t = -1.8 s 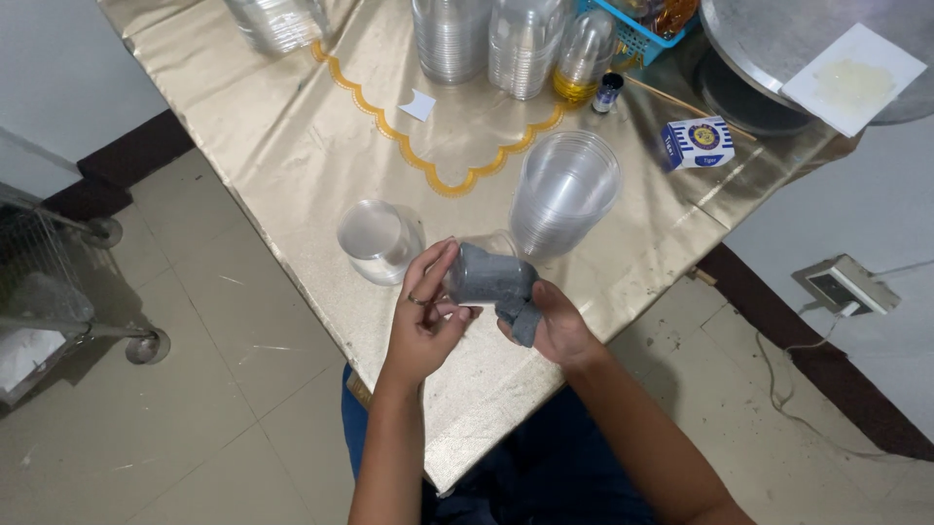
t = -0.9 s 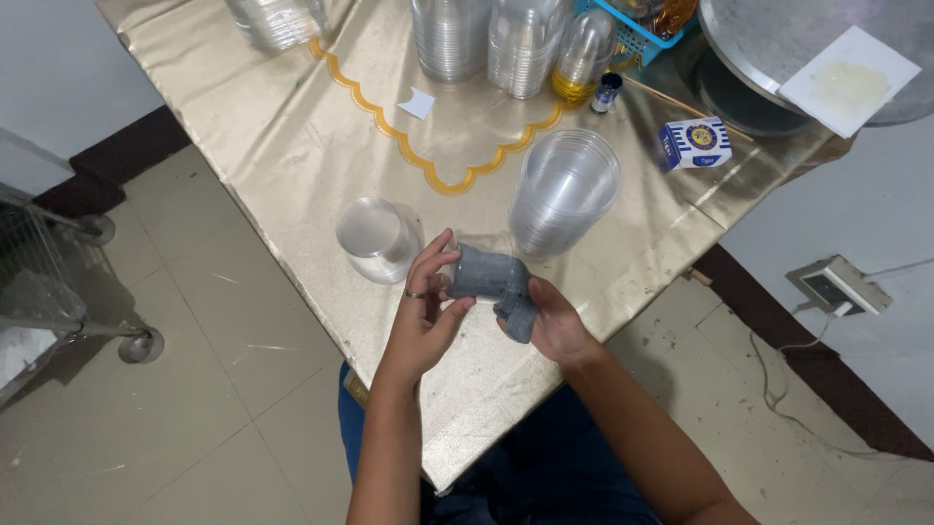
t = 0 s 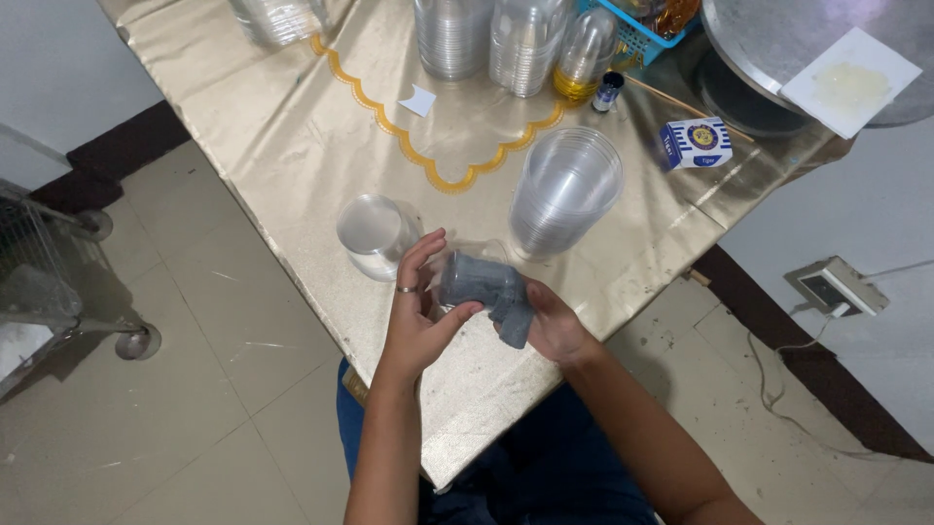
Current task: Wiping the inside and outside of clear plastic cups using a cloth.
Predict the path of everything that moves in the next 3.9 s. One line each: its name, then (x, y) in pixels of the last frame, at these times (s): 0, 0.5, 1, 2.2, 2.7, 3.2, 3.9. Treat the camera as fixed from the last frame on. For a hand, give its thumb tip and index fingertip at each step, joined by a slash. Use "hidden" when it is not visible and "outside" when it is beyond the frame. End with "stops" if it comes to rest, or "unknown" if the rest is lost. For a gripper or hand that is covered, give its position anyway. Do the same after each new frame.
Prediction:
gray cloth: (495, 292) (494, 293) (477, 307) (480, 302) (505, 286) (486, 291) (501, 297)
left hand: (484, 310)/(444, 241) (476, 311)/(448, 239) (474, 300)/(451, 253) (479, 306)/(458, 258) (487, 317)/(444, 237) (495, 323)/(453, 240) (497, 331)/(459, 243)
right hand: (538, 285)/(489, 276) (527, 289)/(490, 275) (490, 330)/(461, 291) (498, 310)/(477, 281) (560, 255)/(501, 268) (562, 260)/(481, 272) (577, 250)/(484, 268)

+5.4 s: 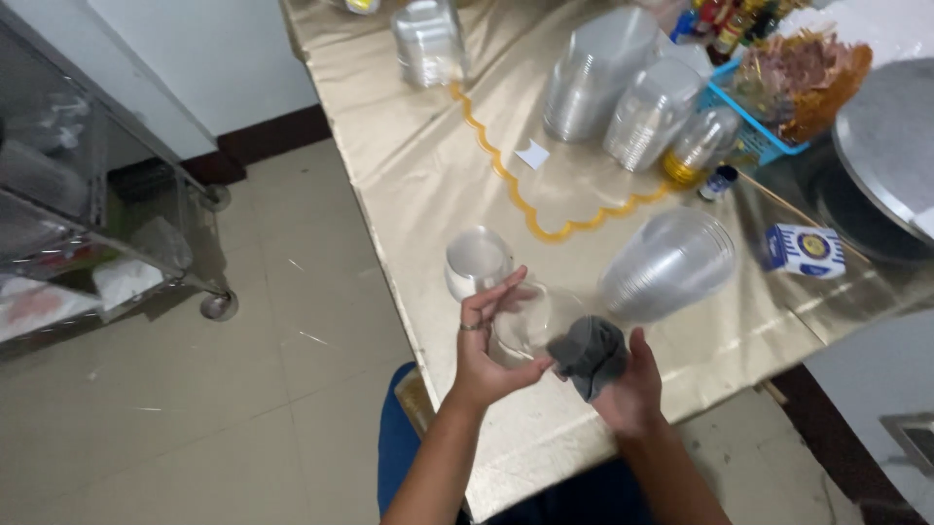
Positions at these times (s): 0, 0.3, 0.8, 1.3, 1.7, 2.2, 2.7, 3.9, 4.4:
gray cloth: (590, 354) (593, 345) (574, 349) (584, 333) (565, 352) (562, 352) (571, 345) (568, 364) (580, 368)
clear plastic cup: (527, 319) (528, 330) (531, 343) (525, 345) (533, 345) (548, 352) (547, 347) (566, 374) (574, 355)
left hand: (550, 362)/(505, 290) (535, 356)/(478, 294) (542, 368)/(500, 298) (532, 376)/(510, 306) (548, 366)/(527, 305) (561, 376)/(555, 310) (556, 366)/(542, 289) (566, 405)/(542, 336) (595, 389)/(580, 356)
right hand: (644, 329)/(578, 324) (638, 337)/(584, 312) (624, 339)/(567, 310) (588, 348)/(578, 317) (630, 356)/(562, 328) (607, 371)/(552, 339) (610, 363)/(568, 320) (611, 357)/(564, 330) (612, 335)/(564, 338)

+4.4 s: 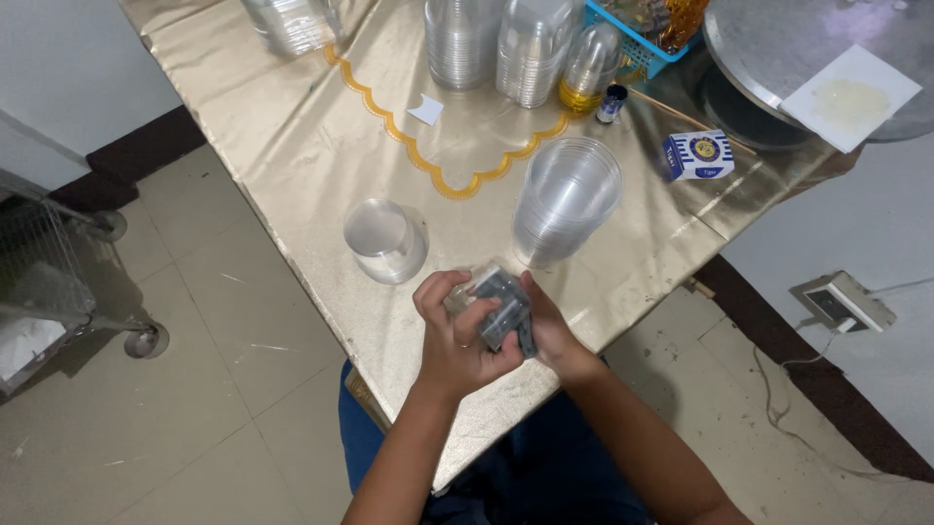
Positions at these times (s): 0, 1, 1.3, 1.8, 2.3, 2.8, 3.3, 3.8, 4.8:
gray cloth: (506, 312) (500, 341) (505, 335) (505, 340) (501, 348) (500, 353) (500, 350) (489, 329) (493, 333)
clear plastic cup: (487, 302) (634, 156) (615, 169) (614, 178) (605, 176) (602, 176) (599, 176) hidden hidden
tall stack of clear cups: (565, 201) (565, 201) (565, 201) (565, 201) (565, 201) (565, 201) (584, 198) (568, 195) (503, 168)
left hand: (516, 330)/(491, 302) (658, 189)/(679, 105) (640, 199)/(651, 128) (639, 204)/(644, 141) (632, 205)/(635, 141) (629, 206)/(623, 141) (631, 205)/(626, 141) (579, 261)/(557, 146) (537, 188)/(452, 135)
right hand: (530, 273)/(487, 286) (491, 302)/(477, 293) (509, 296)/(479, 280) (504, 288)/(481, 289) (489, 305)/(481, 307) (487, 308)/(477, 314) (487, 298)/(476, 310) (492, 297)/(473, 288) (497, 296)/(469, 289)

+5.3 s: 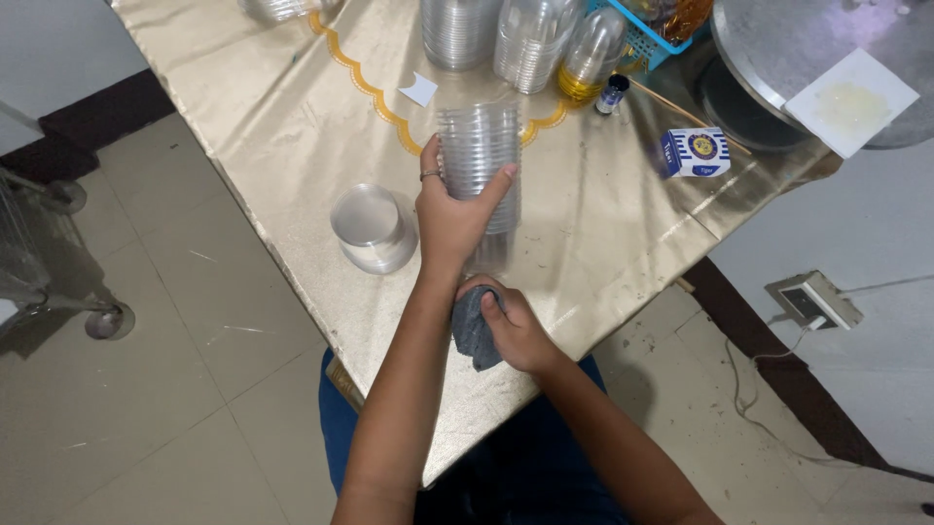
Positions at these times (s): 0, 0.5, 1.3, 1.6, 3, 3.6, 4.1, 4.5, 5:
gray cloth: (474, 325) (473, 329) (474, 329) (478, 330) (483, 286) (494, 290) stops
tall stack of clear cups: (480, 175) (548, 182) (550, 184) (578, 191) (574, 181) stops
short stack of clear cups: (372, 227) (372, 227) (372, 227) (372, 227) (436, 239) (460, 235) (464, 237) (448, 238) (465, 237)
left hand: (509, 169)/(442, 134) (558, 246)/(515, 140) (558, 253)/(522, 151) (568, 265)/(543, 170) (412, 200)/(405, 180) (428, 198)/(419, 182) (439, 205)/(425, 186) (416, 210)/(407, 190) (433, 211)/(425, 188)
right hand: (485, 293)/(460, 304) (481, 294)/(456, 295) (477, 298)/(458, 307) (483, 298)/(461, 298) (510, 290)/(499, 271) (531, 265)/(485, 276) (501, 268)/(484, 284) (501, 268)/(483, 278) (500, 277)/(487, 284)

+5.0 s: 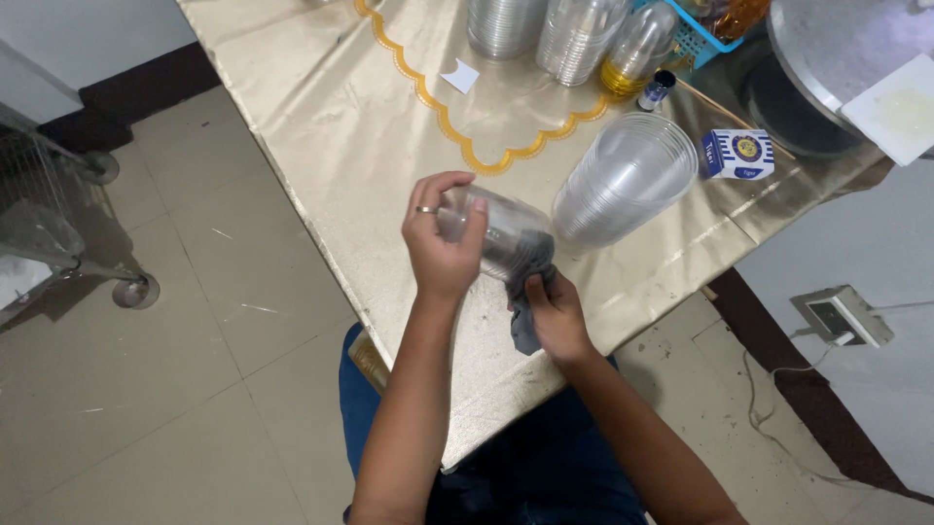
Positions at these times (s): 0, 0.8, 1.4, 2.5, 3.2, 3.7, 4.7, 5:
gray cloth: (528, 292) (523, 294) (519, 295) (533, 308) (546, 303) (550, 301) (532, 286) (520, 284)
short stack of clear cups: (498, 233) (487, 240) (494, 236) (516, 238) (513, 235) (524, 228) (417, 184) (417, 184)
clear plastic cup: hidden hidden hidden hidden (413, 216) (467, 270) (447, 248) (452, 250)
left hand: (477, 205)/(470, 180) (466, 202)/(459, 184) (471, 210)/(466, 183) (494, 213)/(493, 184) (383, 200)/(378, 176) (451, 238)/(478, 199) (445, 215)/(447, 195) (449, 221)/(448, 195)
right hand: (532, 274)/(518, 281) (525, 274)/(513, 297) (524, 282)/(506, 286) (526, 281)/(521, 295) (552, 264)/(527, 272) (574, 250)/(537, 247) (535, 264)/(531, 245) (516, 282)/(520, 245)

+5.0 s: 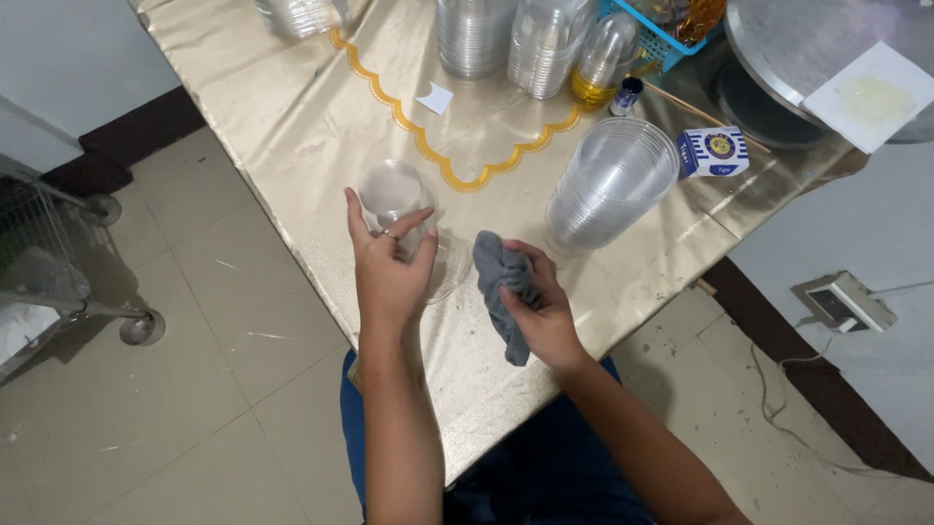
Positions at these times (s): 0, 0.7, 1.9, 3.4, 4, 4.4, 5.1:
gray cloth: (505, 290) (538, 299) (509, 298) (501, 294) (511, 307) (502, 334) (491, 324)
clear plastic cup: (435, 262) (512, 272) (497, 259) (471, 282) (479, 296) stops
left hand: (430, 234)/(427, 210) (522, 259)/(516, 227) (485, 236)/(488, 220) (498, 310)/(462, 252) (502, 335)/(481, 263) (491, 321)/(469, 266) (496, 333)/(474, 273)
right hand: (501, 288)/(502, 252) (549, 262)/(527, 252) (538, 300)/(512, 265) (511, 287)/(497, 286) (537, 315)/(502, 301) (511, 337)/(499, 343) (506, 336)/(497, 337)

